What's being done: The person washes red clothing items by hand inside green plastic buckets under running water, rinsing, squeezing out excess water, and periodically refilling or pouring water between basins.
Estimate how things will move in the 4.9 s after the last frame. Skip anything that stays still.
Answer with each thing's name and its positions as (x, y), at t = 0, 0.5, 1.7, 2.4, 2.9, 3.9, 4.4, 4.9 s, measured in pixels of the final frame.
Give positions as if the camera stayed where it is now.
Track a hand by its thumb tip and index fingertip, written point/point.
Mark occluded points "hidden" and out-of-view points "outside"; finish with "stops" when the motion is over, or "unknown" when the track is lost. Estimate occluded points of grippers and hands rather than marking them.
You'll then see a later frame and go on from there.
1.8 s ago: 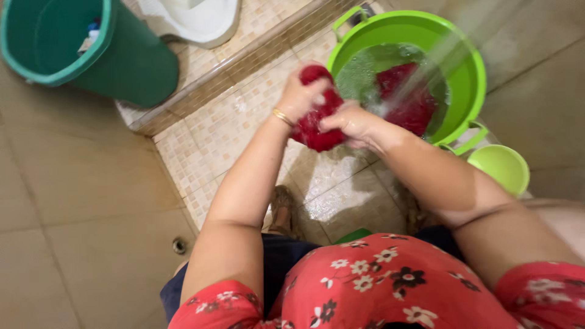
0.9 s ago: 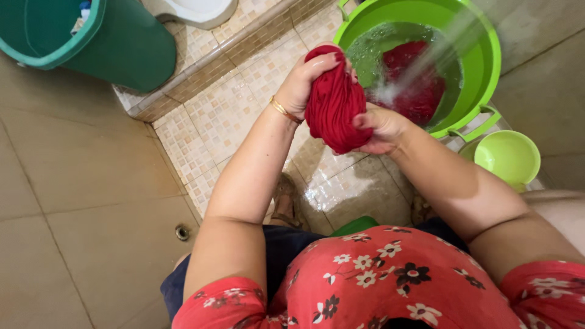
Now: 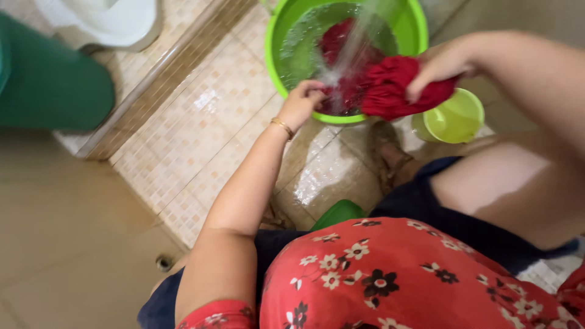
red garment: (398, 89) (458, 111) (431, 129) stops
red garment with dark label: (346, 62) (364, 53) outside (331, 66) (322, 19) (294, 62) (322, 68) (301, 17)
left hand: (323, 94)/(323, 86) (362, 89)/(359, 84) (268, 29)/outside (302, 62)/(293, 60) (264, 50)/(262, 49) (314, 81)/(316, 74) (314, 71)/(312, 59) (308, 32)/(305, 8)
right hand: (412, 102)/(399, 94) (458, 128)/(471, 120) (357, 50)/(364, 13) (357, 73)/(352, 70) outside (312, 88)/(311, 76) (358, 73)/(360, 66) (329, 60)/(336, 37)

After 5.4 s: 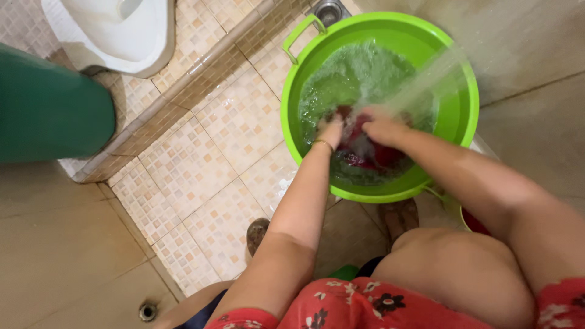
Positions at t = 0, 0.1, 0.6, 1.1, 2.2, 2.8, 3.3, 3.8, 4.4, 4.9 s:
red garment with dark label: (366, 142) (350, 135) (346, 139) (349, 106) (365, 108) (288, 116) (274, 134) (246, 129) (250, 124) (229, 135)
left hand: (345, 117)/(333, 115) (333, 102)/(327, 109) (315, 118)/(317, 117) (308, 80)/(315, 67) (336, 97)/(349, 135) (243, 89)/(271, 60) (257, 112)/(278, 110) (276, 112)/(276, 112) (255, 133)/(217, 105) (239, 124)/(229, 115)
right hand: (363, 128)/(357, 124) (349, 135)/(343, 125) (363, 128)/(362, 121) (351, 121)/(349, 100) (376, 92)/(363, 78) (387, 167)/(354, 180) (322, 133)/(278, 152) (291, 166)/(295, 150) (247, 133)/(237, 142) (339, 128)/(337, 119)

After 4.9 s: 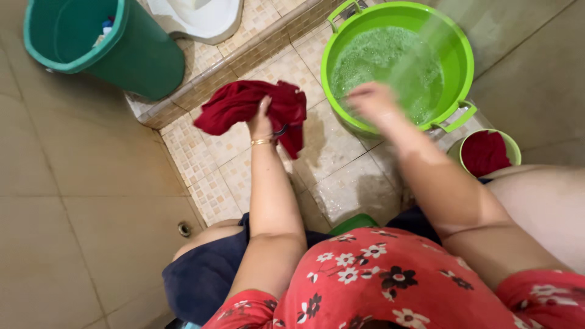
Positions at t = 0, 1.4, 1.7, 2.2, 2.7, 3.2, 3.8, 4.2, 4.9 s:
red garment with dark label: (256, 106) (322, 92) (365, 89) (568, 109) (498, 160) (481, 156) stops
lime green basin with handles: (398, 69) (398, 69) (398, 69) (398, 69) (395, 76) (401, 76) (377, 79) (345, 79) (339, 81)
left hand: (266, 97)/(259, 90) (326, 109)/(307, 101) (364, 116)/(344, 85) (423, 133)/(432, 103) (374, 137)/(373, 130) (355, 133)/(350, 116) (326, 146)/(324, 129) (321, 149)/(309, 148) (320, 150)/(307, 131)
right hand: (350, 102)/(349, 95) (313, 145)/(318, 130) (365, 135)/(351, 116) (567, 128)/(549, 108) (479, 175)/(490, 180) (471, 94)/(484, 95) (446, 94)/(444, 92) (406, 77)/(409, 75) (400, 80)/(403, 81)

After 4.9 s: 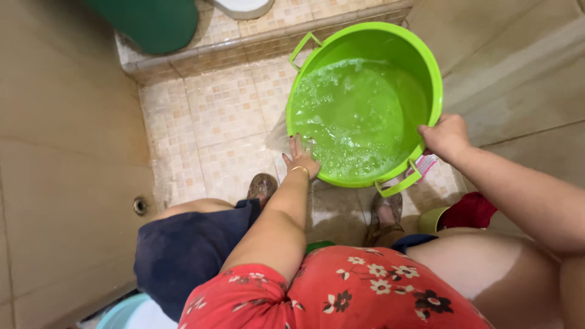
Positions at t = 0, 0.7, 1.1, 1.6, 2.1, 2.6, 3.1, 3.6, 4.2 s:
lime green basin with handles: (364, 105) (345, 110) (329, 120) (334, 86) (367, 72) (380, 96) (386, 122) (388, 120) (391, 119)
left hand: (318, 164)/(311, 140) (302, 157)/(291, 157) (312, 165)/(312, 164) (332, 140)/(341, 136) (350, 132)/(357, 132) (304, 133)/(304, 137) (318, 125)/(312, 131) (325, 130)/(312, 123) (329, 133)/(313, 102)
right hand: (421, 127)/(423, 129) (392, 117)/(400, 117) (351, 127)/(362, 126) (347, 150)/(357, 149) (374, 141)/(385, 144) (454, 101)/(457, 90) (445, 150)/(453, 156) (439, 153)/(443, 151) (438, 161)/(455, 136)

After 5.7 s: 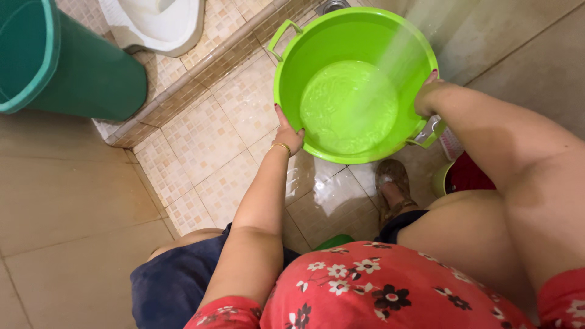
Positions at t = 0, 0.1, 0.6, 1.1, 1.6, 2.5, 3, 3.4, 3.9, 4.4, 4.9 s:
red garment with dark label: (469, 175) (469, 175) (469, 175) (469, 175) (469, 175) (469, 175) (492, 178) (495, 168) (565, 175) (476, 95) (382, 83)
lime green basin with handles: (356, 86) (357, 86) (371, 86) (377, 83) (373, 82) (375, 91) (375, 93) (377, 89) (371, 91) stops
left hand: (301, 131)/(272, 107) (303, 130)/(271, 106) (320, 137)/(286, 111) (326, 135)/(294, 108) (324, 135)/(292, 108) (412, 168)/(410, 145) (428, 169)/(431, 145) (413, 167)/(406, 148) (408, 152)/(404, 136) (410, 75)/(390, 22) (378, 64)/(386, 47)
right hand: (427, 106)/(437, 70) (428, 107)/(436, 71) (442, 102)/(456, 63) (450, 97)/(460, 61) (443, 97)/(444, 82) (468, 112)/(469, 87) (479, 176)/(522, 172) (479, 177)/(520, 172) (555, 176)/outside (491, 103)/(513, 51) (404, 80)/(394, 59)

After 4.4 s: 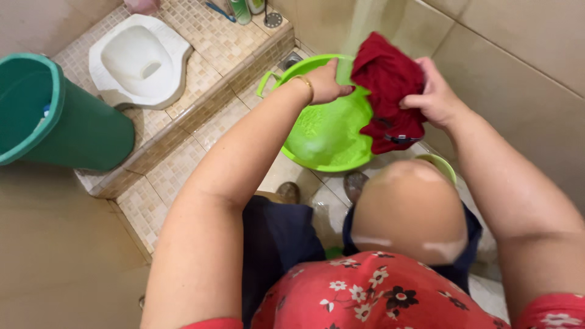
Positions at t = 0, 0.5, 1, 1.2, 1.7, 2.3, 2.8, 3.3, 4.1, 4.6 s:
red garment with dark label: (388, 91) (338, 107) (338, 127) (333, 125) (326, 119) (334, 112) (333, 115) (337, 130) (327, 126) (324, 132)
left hand: (351, 90)/(334, 57) (331, 90)/(335, 78) (328, 92)/(326, 88) (329, 105)/(323, 91) (314, 105)/(305, 95) (292, 87)/(292, 86) (291, 95)/(286, 91) (326, 110)/(323, 111) (300, 128)/(299, 118) (314, 127)/(317, 124)
right hand: (403, 102)/(408, 68) (351, 100)/(343, 87) (340, 99)/(334, 99) (337, 105)/(333, 99) (339, 97)/(339, 95) (359, 86)/(355, 87) (349, 91)/(338, 87) (339, 107)/(328, 98) (360, 118)/(354, 116) (344, 104)/(336, 103)

